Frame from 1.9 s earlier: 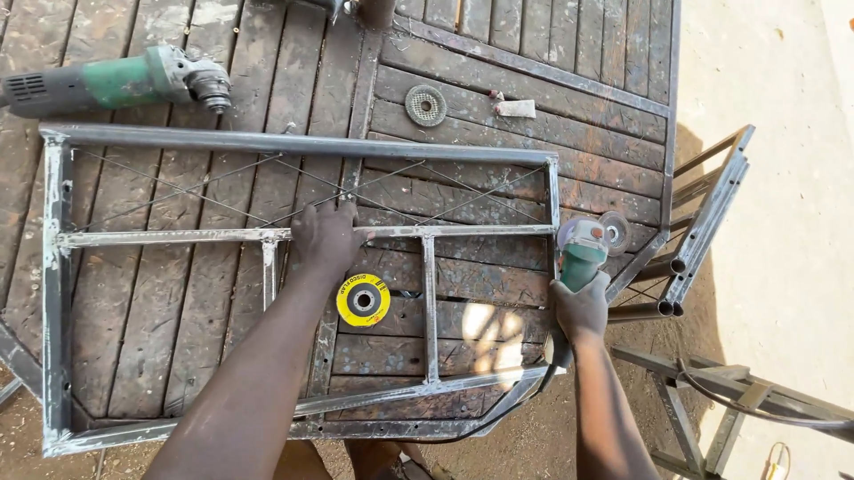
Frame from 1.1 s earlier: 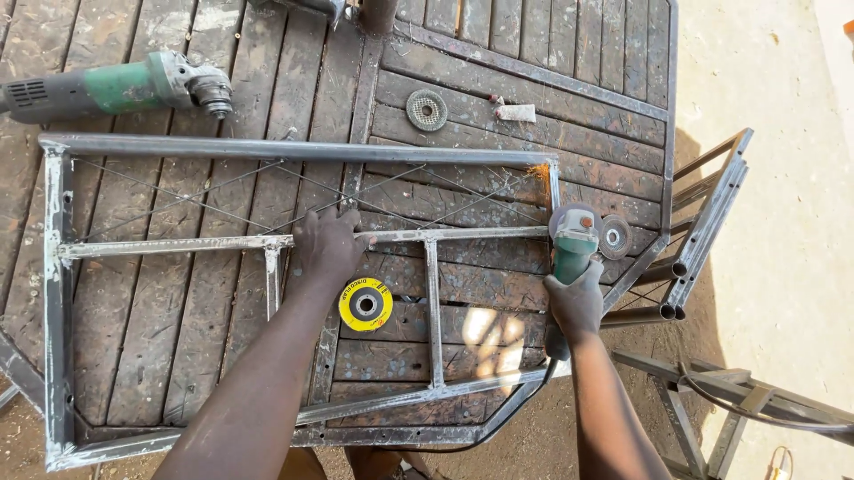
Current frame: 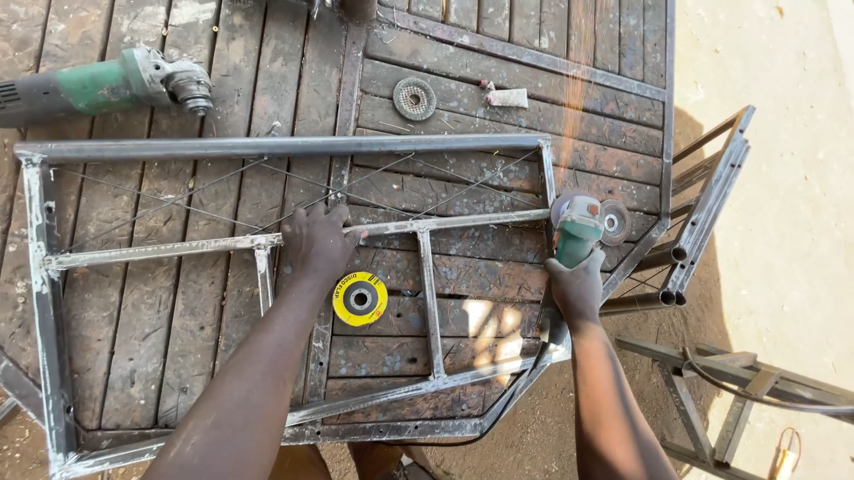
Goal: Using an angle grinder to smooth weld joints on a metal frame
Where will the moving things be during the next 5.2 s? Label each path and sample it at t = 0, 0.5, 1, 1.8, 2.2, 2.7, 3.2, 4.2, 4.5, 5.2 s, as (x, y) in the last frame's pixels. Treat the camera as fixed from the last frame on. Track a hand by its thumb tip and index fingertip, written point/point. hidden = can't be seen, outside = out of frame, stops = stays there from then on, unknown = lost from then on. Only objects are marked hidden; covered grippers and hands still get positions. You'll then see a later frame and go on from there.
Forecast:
welded metal frame: (299, 255) (300, 254) (303, 257) (319, 253) (307, 254) (305, 253) stops
teal angle grinder with sanding disc: (570, 260) (585, 300) (599, 469) (600, 436) (594, 430) (599, 425) (597, 422) (604, 432) (599, 438) (595, 440)
left hand: (360, 236)/(347, 230) (359, 236)/(346, 230) (366, 236)/(349, 227) (477, 375)/(479, 373) (468, 373)/(468, 352) (460, 370)/(471, 359) (466, 372)/(467, 361) (473, 376)/(471, 362) stops
right hand: (548, 261)/(582, 254) (565, 311)/(588, 304) (581, 467)/(594, 470) (585, 437)/(609, 428) (579, 434)/(599, 427) (584, 425)/(610, 415) (581, 422)/(607, 415) (591, 434)/(610, 419) (586, 439)/(595, 424) (581, 443)/(588, 431)

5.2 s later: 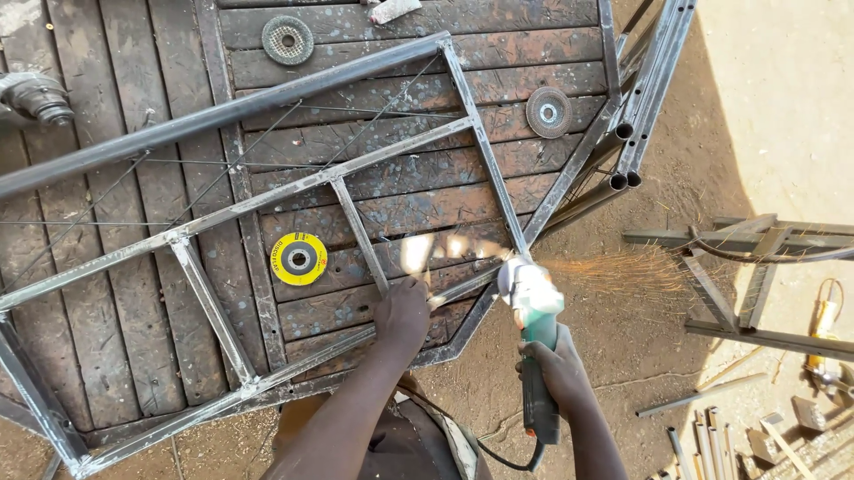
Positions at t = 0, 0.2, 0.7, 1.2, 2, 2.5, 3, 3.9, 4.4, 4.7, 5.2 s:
welded metal frame: (218, 233) (220, 233) (221, 233) (261, 248) (339, 307) (366, 313) (365, 313) (359, 311) (352, 309) (337, 306) (354, 310)
teal angle grinder with sanding disc: (539, 341) (538, 338) (542, 341) (538, 427) (487, 441) (490, 402) (494, 403) (500, 400) (526, 395) (537, 406) (491, 406)
left hand: (429, 308)/(424, 294) (432, 302)/(429, 294) (422, 307)/(423, 300) (424, 362)/(440, 342) (483, 319)/(468, 310) (471, 320)/(452, 337) (466, 323)/(453, 338) (464, 323)/(455, 337) (468, 326)/(456, 340) (468, 327)/(455, 341) (471, 327)/(479, 296)
right hand: (522, 347)/(534, 334) (522, 338)/(535, 329) (532, 336)/(544, 331) (545, 427)/(522, 416) (491, 437)/(476, 427) (488, 400)/(483, 391) (492, 397)/(489, 389) (498, 398)/(490, 390) (527, 394)/(512, 380) (531, 405)/(528, 397) (486, 409)/(482, 395)

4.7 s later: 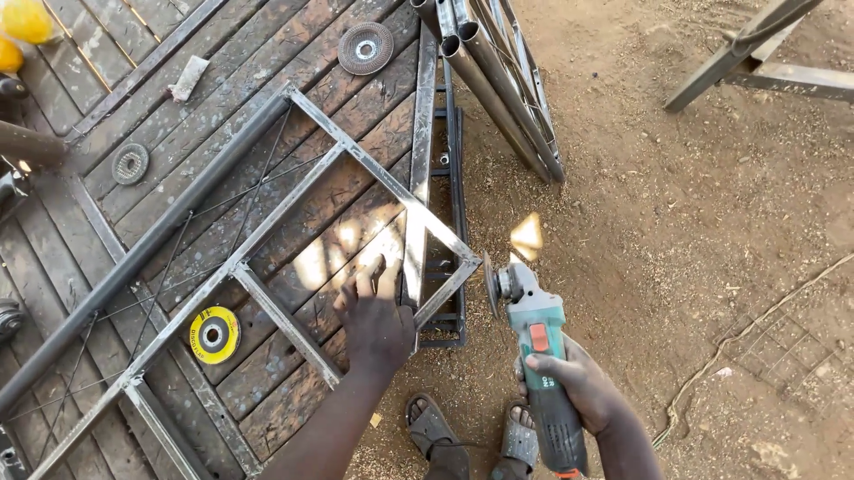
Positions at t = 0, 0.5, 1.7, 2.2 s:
teal angle grinder with sanding disc: (543, 360) (492, 390) (495, 365) (513, 362)
left hand: (398, 308)/(395, 332) (397, 307)/(397, 267) (394, 302)/(393, 335) (390, 299)/(393, 337)
right hand: (527, 363)/(531, 354) (477, 398)/(479, 382) (475, 373)/(489, 351) (506, 358)/(492, 356)

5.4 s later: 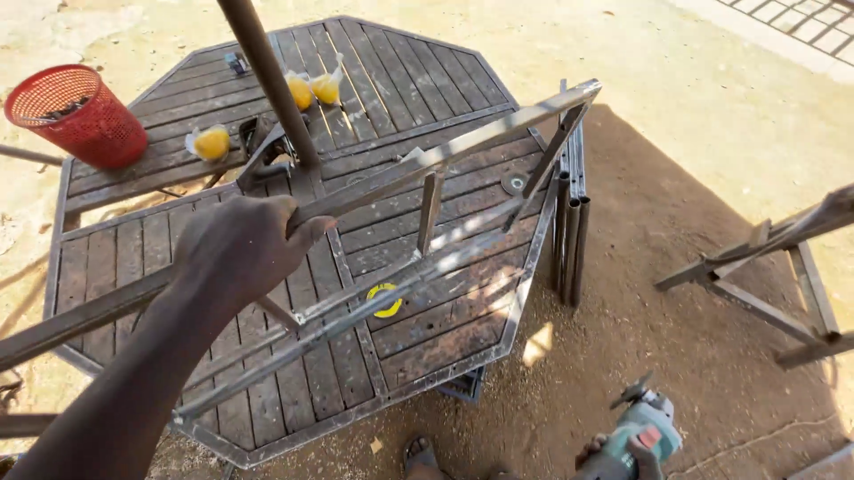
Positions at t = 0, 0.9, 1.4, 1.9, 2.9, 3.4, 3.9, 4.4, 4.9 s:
welded metal frame: (320, 291) (406, 319) (445, 310) (421, 320) (413, 312) (413, 313) (402, 283) (473, 287) (468, 286)
teal angle grinder with sanding disc: (635, 440) (641, 345) (652, 290) (644, 277) (642, 271) (640, 272) (663, 294) (618, 281) (570, 259)
left hand: (334, 225)/(288, 240) (484, 272)/(470, 247) (592, 188)/(560, 207) (580, 187)/(554, 205) (576, 180)/(548, 205) (573, 182)/(544, 203) (462, 207)/(436, 210) (523, 194)/(493, 209) (478, 207)/(453, 222)
right hand: (633, 437)/(612, 434) (631, 340)/(632, 335) (638, 291)/(648, 287) (617, 276)/(643, 273) (616, 272)/(643, 270) (613, 271)/(640, 270) (644, 295)/(661, 290) (600, 288)/(616, 280) (551, 266)/(569, 255)

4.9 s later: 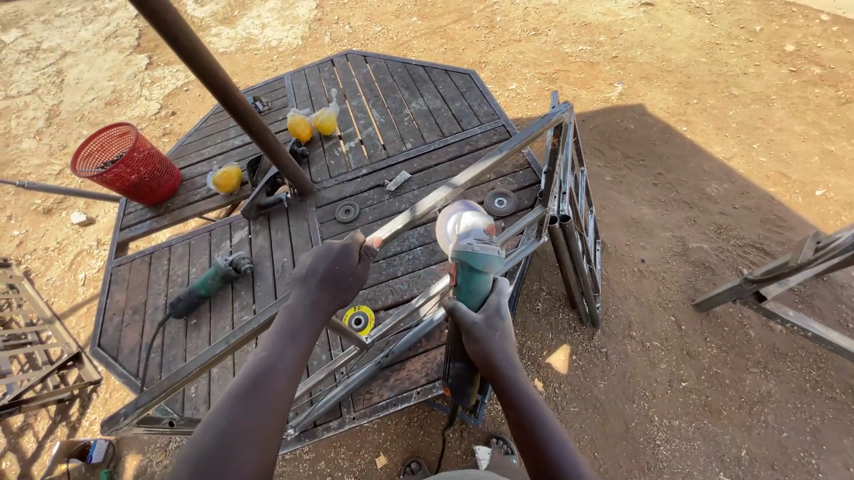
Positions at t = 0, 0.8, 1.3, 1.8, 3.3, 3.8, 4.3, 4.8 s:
welded metal frame: (367, 320) (368, 323) (372, 327) (365, 322) (324, 350) (323, 344) (323, 336) (307, 353)
teal angle grinder with sanding disc: (470, 293) (465, 292) (463, 295) (455, 352) (298, 414) (301, 407) (345, 401) (319, 472)
left hand: (373, 245)/(359, 258) (375, 245)/(362, 258) (377, 243)/(363, 259) (321, 286)/(316, 289) (231, 362)/(243, 358) (230, 359)/(238, 365) (226, 355)/(233, 358) (233, 361)/(234, 374)
right hand: (444, 301)/(476, 289) (439, 302)/(470, 290) (438, 300)/(467, 288) (432, 357)/(455, 340) (269, 412)/(309, 399) (266, 414)/(304, 396) (321, 410)/(351, 397) outside/(333, 459)

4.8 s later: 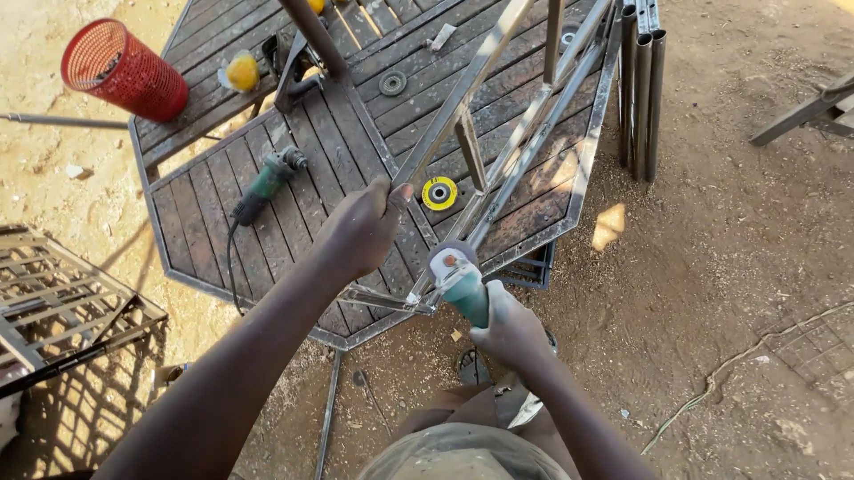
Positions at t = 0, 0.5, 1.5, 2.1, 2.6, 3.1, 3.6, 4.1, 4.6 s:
welded metal frame: (480, 167) (459, 171) (476, 172) (501, 170) (512, 158) (514, 155) (514, 155) (505, 149) (515, 131)
teal angle grinder with sanding disc: (478, 307) (456, 296) (498, 296) (496, 260) (493, 252) (488, 244) (502, 252) (527, 257) (560, 185)
left hand: (405, 186)/(396, 209) (425, 198)/(413, 215) (421, 196)/(409, 207) (444, 209)/(427, 221) (443, 204)/(425, 207) (444, 200)/(423, 204) (442, 196)/(421, 208) (435, 195)/(417, 205) (431, 207)/(415, 200)
right hand: (476, 331)/(486, 295) (464, 330)/(464, 290) (486, 317)/(505, 284) (475, 272)/(505, 253) (473, 264)/(501, 242) (470, 260)/(496, 239) (480, 262)/(507, 245) (503, 271)/(534, 246) (548, 208)/(562, 175)

